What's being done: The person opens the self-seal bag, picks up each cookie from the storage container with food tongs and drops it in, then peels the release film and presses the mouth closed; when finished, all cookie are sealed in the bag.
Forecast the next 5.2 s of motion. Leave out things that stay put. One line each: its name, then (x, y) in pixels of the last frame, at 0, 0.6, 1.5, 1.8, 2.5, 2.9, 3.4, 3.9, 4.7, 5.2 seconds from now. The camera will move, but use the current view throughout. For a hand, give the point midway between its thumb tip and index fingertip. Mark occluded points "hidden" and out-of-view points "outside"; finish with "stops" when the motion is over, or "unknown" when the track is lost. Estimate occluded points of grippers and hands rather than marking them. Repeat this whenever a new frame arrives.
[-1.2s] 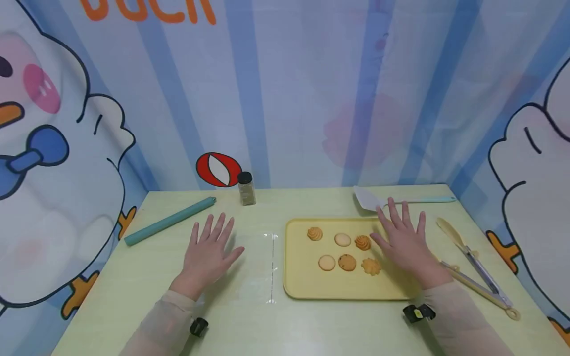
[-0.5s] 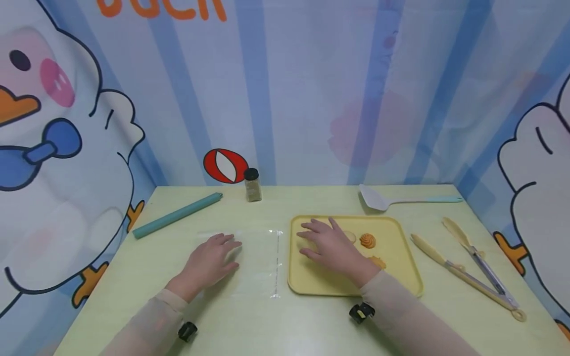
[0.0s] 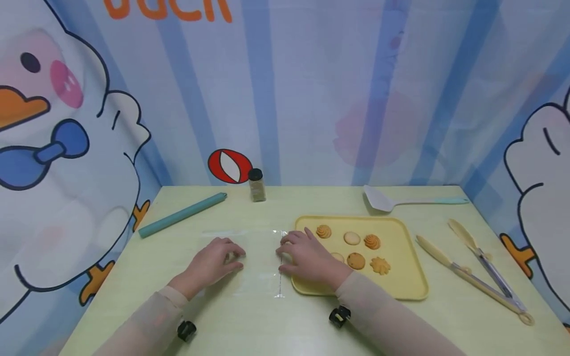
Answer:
left hand: (246, 255) (250, 254) (248, 251) (248, 251) (238, 238) (241, 239) (242, 242) stops
right hand: (278, 253) (278, 256) (278, 256) (278, 256) (278, 257) (279, 254) (318, 248) (380, 245) (463, 251) (464, 264)

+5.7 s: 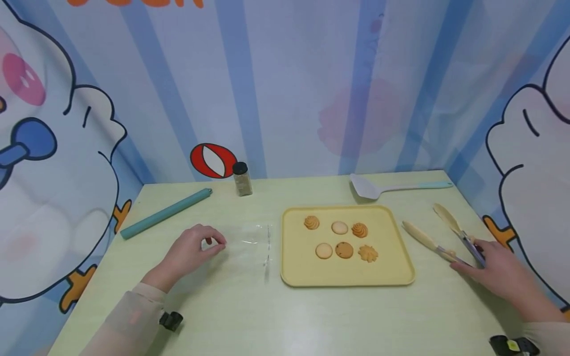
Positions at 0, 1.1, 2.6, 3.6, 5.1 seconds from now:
yellow and steel food tongs: (455, 246) (444, 237) (366, 249) (328, 238) (261, 249)
plain round pale cookie: (323, 251) (323, 251) (323, 250) (289, 240) (223, 257)
right hand: (449, 248) (436, 235) (364, 243) (331, 235) (266, 241)

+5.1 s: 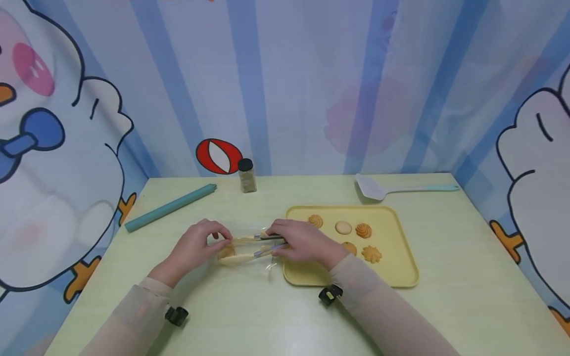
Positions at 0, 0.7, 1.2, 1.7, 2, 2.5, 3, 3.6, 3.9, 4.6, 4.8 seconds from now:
yellow and steel food tongs: (265, 246) (298, 246) (335, 240) (371, 241) (381, 246) (392, 250) (391, 251) (385, 250) (376, 248) (327, 245) (315, 246)
chocolate chip cookie: (349, 248) (349, 248) (349, 248) (349, 248) (349, 248) (349, 248) (349, 248) (343, 248) (334, 246) (286, 246) (274, 248)
right hand: (270, 239) (303, 240) (338, 236) (371, 238) (382, 241) (391, 245) (390, 245) (385, 245) (375, 243) (331, 241) (319, 240)

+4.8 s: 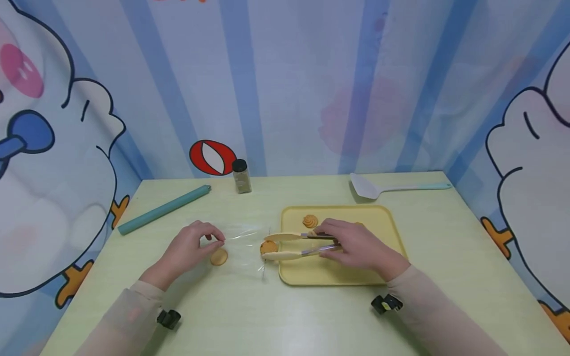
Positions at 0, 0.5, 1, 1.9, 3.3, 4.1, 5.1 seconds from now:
yellow and steel food tongs: (309, 245) (281, 248) (262, 249) (276, 250) (386, 247) (412, 258) (375, 249)
chocolate chip cookie: (269, 248) (243, 255) (222, 254) stops
flower-shaped cookie: (366, 252) (366, 252) (366, 252) (366, 252) (366, 252) (366, 252) (333, 246)
right hand: (314, 239) (288, 242) (268, 242) (283, 243) (386, 244) (408, 252) (376, 245)

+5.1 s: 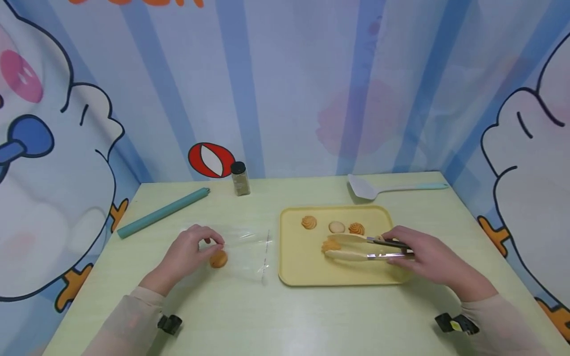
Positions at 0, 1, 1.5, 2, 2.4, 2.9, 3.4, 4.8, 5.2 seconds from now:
yellow and steel food tongs: (374, 249) (301, 248) (277, 248) (261, 249) (255, 251) (274, 249) (311, 245) (346, 225) (347, 227)
flower-shaped cookie: (331, 246) (260, 254) (238, 254) (220, 254) (216, 257) stops
right hand: (374, 245) (305, 242) (283, 242) (267, 243) (262, 244) (280, 244) (314, 240) (348, 221) (348, 223)

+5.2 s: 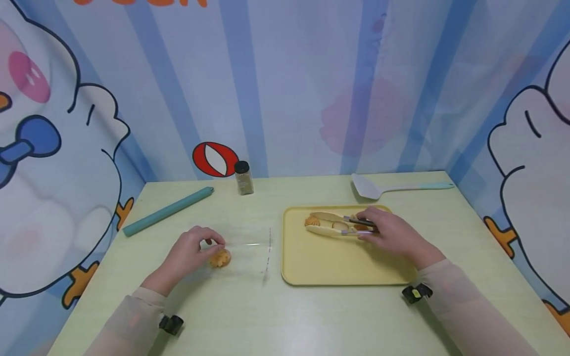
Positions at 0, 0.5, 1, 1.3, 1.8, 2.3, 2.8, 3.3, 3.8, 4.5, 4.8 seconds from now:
yellow and steel food tongs: (350, 226) (349, 231) (334, 242) (318, 249) (291, 250) (276, 248) (271, 250) (297, 244) (337, 236) (375, 231) (376, 229)
golden swirl cookie: (312, 222) (310, 228) (293, 241) (277, 250) (253, 255) (238, 254) stops
right hand: (351, 223) (350, 228) (337, 238) (322, 244) (297, 244) (282, 242) (278, 242) (302, 240) (339, 233) (375, 229) (376, 227)

